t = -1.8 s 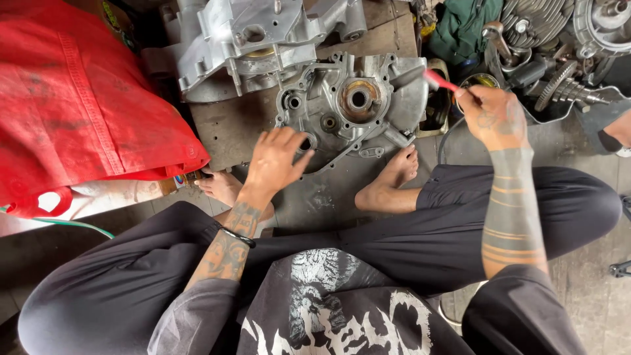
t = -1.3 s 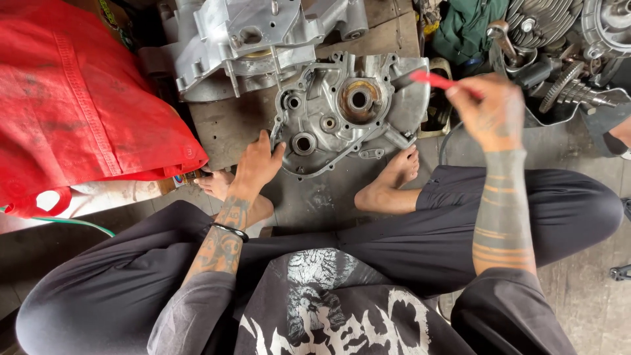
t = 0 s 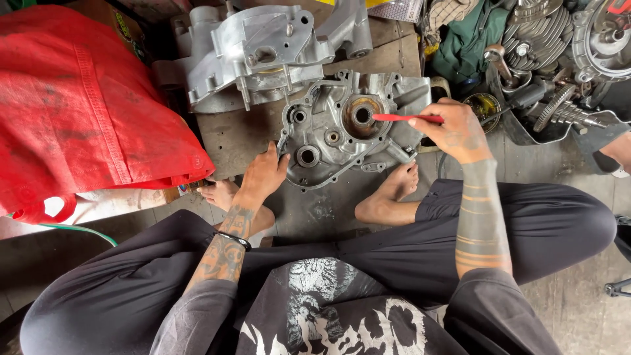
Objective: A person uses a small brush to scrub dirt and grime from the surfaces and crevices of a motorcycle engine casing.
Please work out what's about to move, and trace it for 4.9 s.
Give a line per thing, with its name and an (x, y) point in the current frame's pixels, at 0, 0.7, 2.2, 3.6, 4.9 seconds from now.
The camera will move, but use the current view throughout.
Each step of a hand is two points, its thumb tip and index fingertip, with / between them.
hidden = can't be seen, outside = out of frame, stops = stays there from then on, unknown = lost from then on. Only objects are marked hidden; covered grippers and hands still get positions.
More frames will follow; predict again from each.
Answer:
red toothbrush: (407, 118) (407, 95) (427, 81) (402, 100) (401, 99)
right hand: (417, 123)/(420, 123) (410, 102)/(418, 102) (430, 86)/(441, 91) (407, 101)/(418, 107) (406, 102)/(418, 108)

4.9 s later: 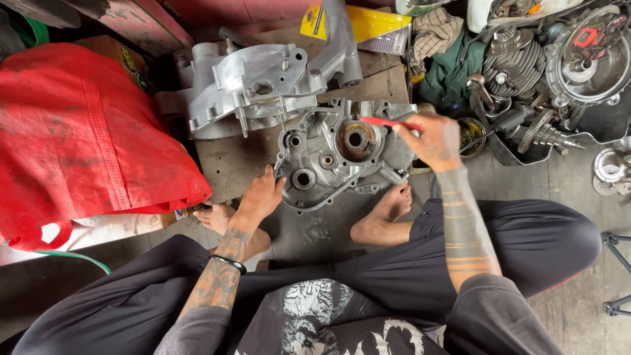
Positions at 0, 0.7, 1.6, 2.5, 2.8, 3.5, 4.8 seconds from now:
red toothbrush: (391, 123) (392, 120) (392, 125) (415, 127) (430, 121) (415, 133) (408, 134)
right hand: (396, 125)/(407, 131) (397, 122)/(409, 127) (398, 129)/(409, 133) (418, 129)/(427, 133) (432, 124)/(442, 126) (418, 135)/(429, 144) (414, 138)/(418, 126)

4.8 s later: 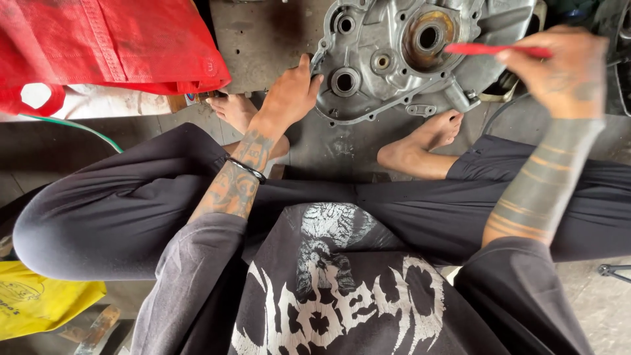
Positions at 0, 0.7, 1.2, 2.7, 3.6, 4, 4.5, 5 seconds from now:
red toothbrush: (496, 50) (469, 62) (526, 38) (455, 67) (487, 31) (470, 12) (415, 40) (457, 14)
right hand: (501, 58)/(514, 41) (471, 69)/(483, 61) (533, 47)/(549, 37) (460, 73)/(471, 71) (489, 40)/(503, 39) (473, 24)/(486, 24) (425, 42)/(437, 43) (467, 21)/(479, 27)

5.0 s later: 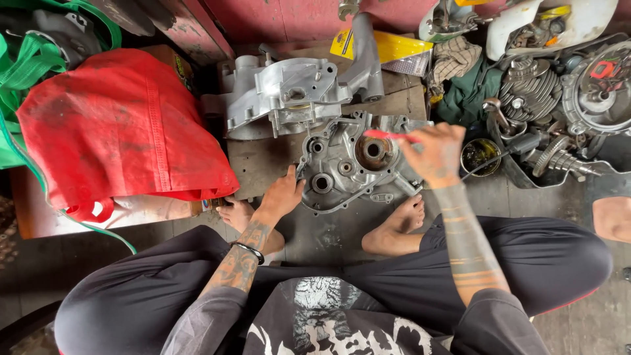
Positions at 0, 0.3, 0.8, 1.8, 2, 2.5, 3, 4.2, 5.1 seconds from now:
red toothbrush: (391, 136) (393, 134) (367, 156) (375, 152) (398, 136) (376, 154) (382, 145) (382, 143) (394, 126)
right hand: (399, 140)/(407, 142) (402, 135)/(410, 139) (374, 155)/(382, 156) (377, 154)/(387, 154) (406, 140)/(415, 140) (378, 156)/(386, 156) (388, 147)/(396, 148) (389, 145)/(395, 145) (400, 134)/(405, 132)

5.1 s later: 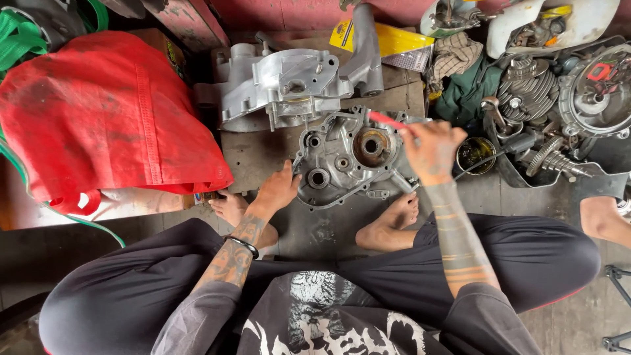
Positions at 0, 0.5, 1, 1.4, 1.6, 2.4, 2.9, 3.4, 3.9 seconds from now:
red toothbrush: (394, 123) (384, 122) (395, 110) (369, 124) (366, 123) (346, 132) (331, 135) (322, 139) (316, 161)
left hand: (296, 175)/(286, 163) (298, 173)/(288, 162) (297, 173)/(286, 162) (298, 174)/(288, 162) (298, 173)/(288, 161) (296, 172)/(286, 160) (297, 173)/(287, 160) (301, 176)/(290, 164) (298, 190)/(280, 178)
right hand: (401, 132)/(406, 130) (396, 132)/(398, 130) (407, 126)/(397, 108) (384, 141)/(372, 124) (383, 141)/(371, 123) (365, 149)/(351, 130) (351, 148)/(338, 131) (345, 147)/(328, 136) (341, 165)/(319, 157)

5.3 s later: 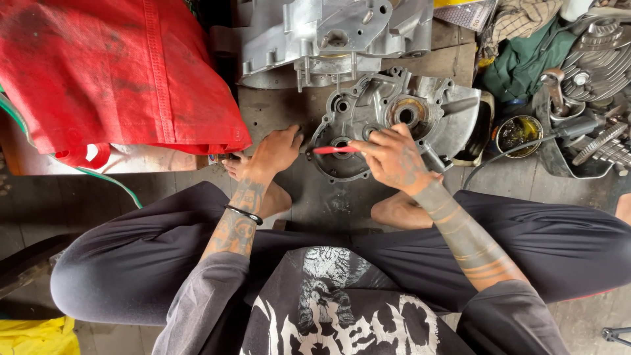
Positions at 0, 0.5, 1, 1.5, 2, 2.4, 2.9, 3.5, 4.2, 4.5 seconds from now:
red toothbrush: (341, 150) (395, 167) (452, 137) (474, 134) (465, 133) (492, 107) (488, 101) (496, 88) (476, 90) (487, 91)
left hand: (299, 138)/(293, 126) (317, 142)/(313, 122) (312, 142)/(311, 126) (310, 142)/(310, 126) (309, 142)/(308, 126) (308, 141)/(308, 126) (309, 140)/(308, 121) (313, 137)/(305, 121) (312, 139)/(305, 123) (309, 142)/(307, 124)
right hand: (366, 147)/(350, 143) (412, 161)/(407, 159) (470, 139)/(473, 131) (490, 136)/(495, 128) (481, 136)/(482, 131) (509, 111)/(516, 109) (501, 106)/(508, 104) (509, 91)/(515, 93) (490, 94)/(497, 93) (500, 96)/(510, 95)

